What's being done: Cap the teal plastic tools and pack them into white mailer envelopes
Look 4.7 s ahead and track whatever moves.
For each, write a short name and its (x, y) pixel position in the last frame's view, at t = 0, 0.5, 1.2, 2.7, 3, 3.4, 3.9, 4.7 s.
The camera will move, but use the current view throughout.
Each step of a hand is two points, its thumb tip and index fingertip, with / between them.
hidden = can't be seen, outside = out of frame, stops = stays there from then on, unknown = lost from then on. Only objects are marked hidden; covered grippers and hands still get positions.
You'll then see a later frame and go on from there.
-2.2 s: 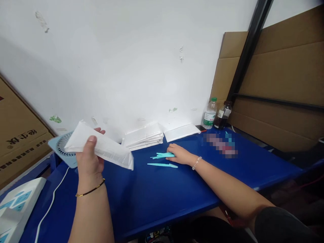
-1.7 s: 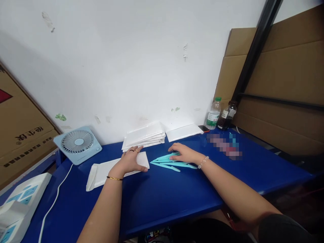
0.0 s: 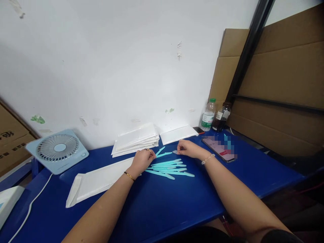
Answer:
left hand: (155, 156)/(154, 159) (156, 156)/(159, 154) (157, 157)/(157, 155) (162, 162)/(159, 162) (162, 165)/(160, 167) (157, 157)/(156, 157) (165, 168)/(162, 169) (169, 173)/(167, 171)
right hand: (178, 153)/(180, 153) (177, 162)/(178, 161) (180, 161)/(179, 158) (175, 166)/(175, 162) (172, 165)/(173, 164) (181, 153)/(181, 154) (181, 165)/(179, 166) (189, 176)/(188, 172)

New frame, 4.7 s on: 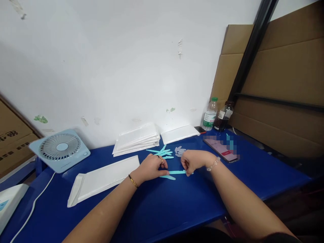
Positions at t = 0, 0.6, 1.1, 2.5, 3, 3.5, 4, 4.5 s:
teal plastic tool: (166, 177) (166, 177) (169, 169) (166, 173) stops
teal plastic tool: hidden hidden hidden (165, 158) (167, 161) (167, 161) (169, 163) (167, 168)
left hand: (169, 173)/(167, 171) (161, 174)/(159, 165) (163, 172)/(161, 173) (163, 162)/(162, 158) (161, 164)/(159, 165) (160, 165)/(159, 167) (159, 166)/(159, 167) (161, 162)/(159, 160)
right hand: (190, 176)/(188, 173) (182, 157)/(182, 156) (178, 169)/(179, 168) (188, 157)/(186, 158) (188, 161)/(186, 162) (190, 164)/(186, 165) (184, 159)/(182, 161) (183, 155)/(182, 157)

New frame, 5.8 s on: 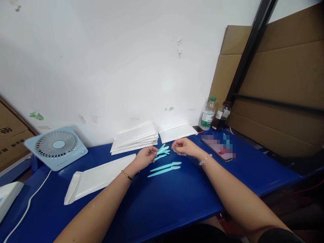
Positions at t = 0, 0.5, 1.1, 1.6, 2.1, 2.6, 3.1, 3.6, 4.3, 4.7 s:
left hand: (158, 154)/(159, 152) (158, 161)/(159, 162) (162, 161)/(161, 162) (156, 160)/(154, 162) (159, 155)/(157, 156) (159, 156)/(157, 158) (159, 157)/(156, 158) (159, 157)/(157, 158) (160, 159)/(158, 160) (152, 155)/(152, 155)
right hand: (176, 150)/(172, 149) (176, 156)/(174, 157) (176, 154)/(174, 155) (184, 157)/(183, 157) (175, 154)/(178, 152) (173, 150)/(176, 151) (172, 151)/(175, 151) (172, 151)/(175, 152) (176, 145)/(177, 146) (176, 149)/(174, 151)

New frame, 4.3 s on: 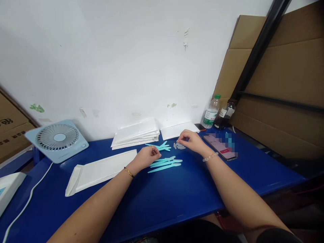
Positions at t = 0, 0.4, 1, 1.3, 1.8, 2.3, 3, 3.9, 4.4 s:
left hand: (161, 156)/(159, 156) (153, 151)/(153, 151) (156, 147)/(154, 151) (156, 146)/(156, 154) (161, 152)/(159, 159) (154, 151)/(154, 153) (155, 146)/(156, 153) (160, 151)/(158, 154) (152, 151)/(152, 154)
right hand: (177, 143)/(179, 144) (177, 147)/(175, 148) (177, 139)/(176, 141) (176, 140)/(174, 141) (173, 147)/(170, 148) (178, 145)/(177, 146) (177, 140)/(175, 140) (175, 144)/(171, 146) (180, 148)/(178, 149)

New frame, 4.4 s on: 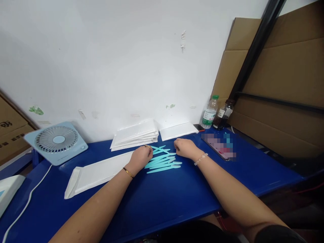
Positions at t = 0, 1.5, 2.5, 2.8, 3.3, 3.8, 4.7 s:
left hand: (151, 152)/(151, 155) (151, 151)/(151, 152) (153, 148)/(153, 149) (154, 153)/(154, 152) (153, 152)/(153, 154) (155, 152)/(155, 154) (159, 164)/(159, 161)
right hand: (179, 149)/(177, 149) (183, 147)/(183, 147) (170, 145)/(169, 147) (183, 153)/(182, 151) (178, 147)/(178, 148) (173, 150)/(172, 150) (168, 163)/(165, 160)

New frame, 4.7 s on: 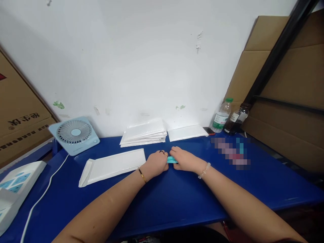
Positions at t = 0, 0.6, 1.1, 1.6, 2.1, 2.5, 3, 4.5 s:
white mailer envelope: (113, 167) (113, 167) (113, 167) (120, 182) (137, 189) (149, 167) (138, 168) (122, 161)
bunch of teal plastic tools: (172, 160) (166, 149) (173, 155) (179, 149) (175, 155) (177, 154) (173, 156) (130, 129)
left hand: (166, 163)/(167, 161) (171, 142)/(161, 133) (185, 153)/(183, 152) (133, 203)/(122, 182) (135, 201)/(155, 171) (160, 170)/(162, 155) (158, 171)/(161, 155) (135, 143)/(123, 129)
right hand: (175, 164)/(172, 160) (169, 159)/(164, 150) (166, 165)/(161, 163) (172, 154)/(171, 152) (175, 165)/(174, 164) (187, 156)/(184, 156) (182, 150)/(180, 152) (165, 153)/(164, 124)

